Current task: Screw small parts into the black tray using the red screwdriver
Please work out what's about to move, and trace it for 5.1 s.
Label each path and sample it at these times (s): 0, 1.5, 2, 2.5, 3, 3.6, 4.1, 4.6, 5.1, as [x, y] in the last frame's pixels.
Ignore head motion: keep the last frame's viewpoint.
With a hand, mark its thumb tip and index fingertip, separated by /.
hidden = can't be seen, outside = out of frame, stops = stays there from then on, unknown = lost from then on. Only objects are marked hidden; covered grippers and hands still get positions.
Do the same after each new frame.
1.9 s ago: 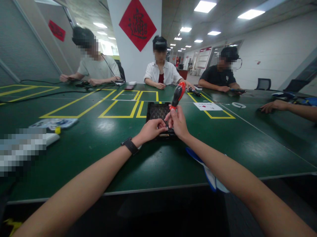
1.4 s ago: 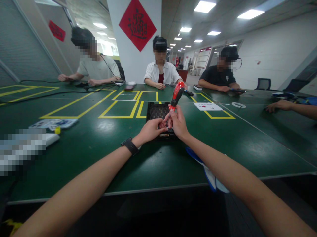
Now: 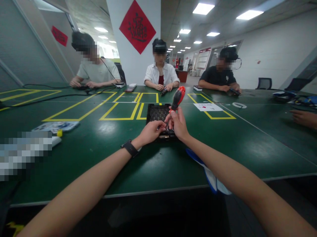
red and black screwdriver: [175, 105] [176, 106] [177, 106] [185, 104] [183, 107] [189, 105] [187, 105] [180, 106] [179, 108]
left hand: [165, 129]/[166, 129] [163, 120]/[163, 130] [163, 119]/[164, 131] [162, 119]/[164, 130] [161, 117]/[163, 124] [165, 127]/[164, 122] [164, 125]/[163, 125] [162, 122]/[162, 123] [162, 122]/[162, 123]
right hand: [172, 111]/[170, 110] [174, 111]/[170, 109] [175, 111]/[170, 109] [180, 107]/[180, 107] [178, 109]/[179, 109] [186, 105]/[183, 108] [184, 106]/[181, 107] [176, 108]/[176, 110] [175, 109]/[175, 111]

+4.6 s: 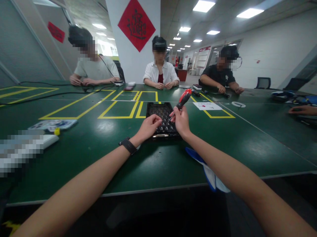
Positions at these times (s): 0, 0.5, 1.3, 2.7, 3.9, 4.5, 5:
red and black screwdriver: [180, 105] [179, 107] [187, 105] [177, 104] [177, 104] [183, 104] [183, 102]
left hand: [162, 120]/[162, 122] [162, 120]/[162, 122] [162, 126]/[163, 123] [161, 128]/[163, 124] [162, 126]/[167, 132] [166, 126]/[167, 129] [171, 127]/[170, 129]
right hand: [176, 107]/[176, 109] [175, 107]/[175, 110] [183, 105]/[181, 107] [172, 109]/[171, 107] [174, 108]/[171, 111] [179, 106]/[175, 110] [179, 109]/[174, 108]

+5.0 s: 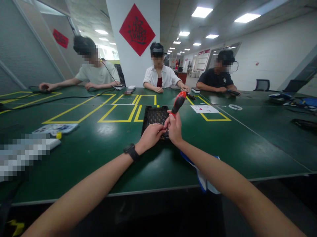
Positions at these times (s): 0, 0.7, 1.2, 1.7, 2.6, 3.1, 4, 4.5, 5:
red and black screwdriver: [176, 109] [173, 109] [170, 109] stops

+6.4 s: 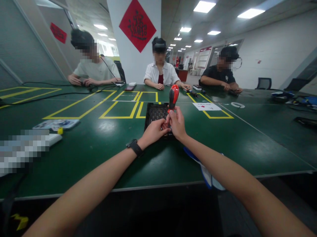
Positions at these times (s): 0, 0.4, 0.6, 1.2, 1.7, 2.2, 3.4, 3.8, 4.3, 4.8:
red and black screwdriver: [172, 104] [174, 105] [175, 104] [175, 104] [174, 104] [184, 104] [136, 116] [137, 117] stops
black tray: [160, 120] [160, 120] [160, 120] [160, 120] [160, 120] [160, 120] [177, 119] hidden hidden hidden
left hand: [170, 130]/[167, 128] [168, 128]/[169, 129] [170, 130]/[168, 128] [171, 130]/[168, 129] [171, 129]/[168, 128] [164, 122]/[163, 124] [134, 121]/[132, 125] [135, 121]/[134, 126] stops
right hand: [171, 111]/[169, 109] [172, 111]/[169, 109] [173, 110]/[170, 109] [172, 110]/[169, 109] [172, 110]/[169, 109] [175, 110]/[170, 107] [192, 114]/[193, 113] unknown

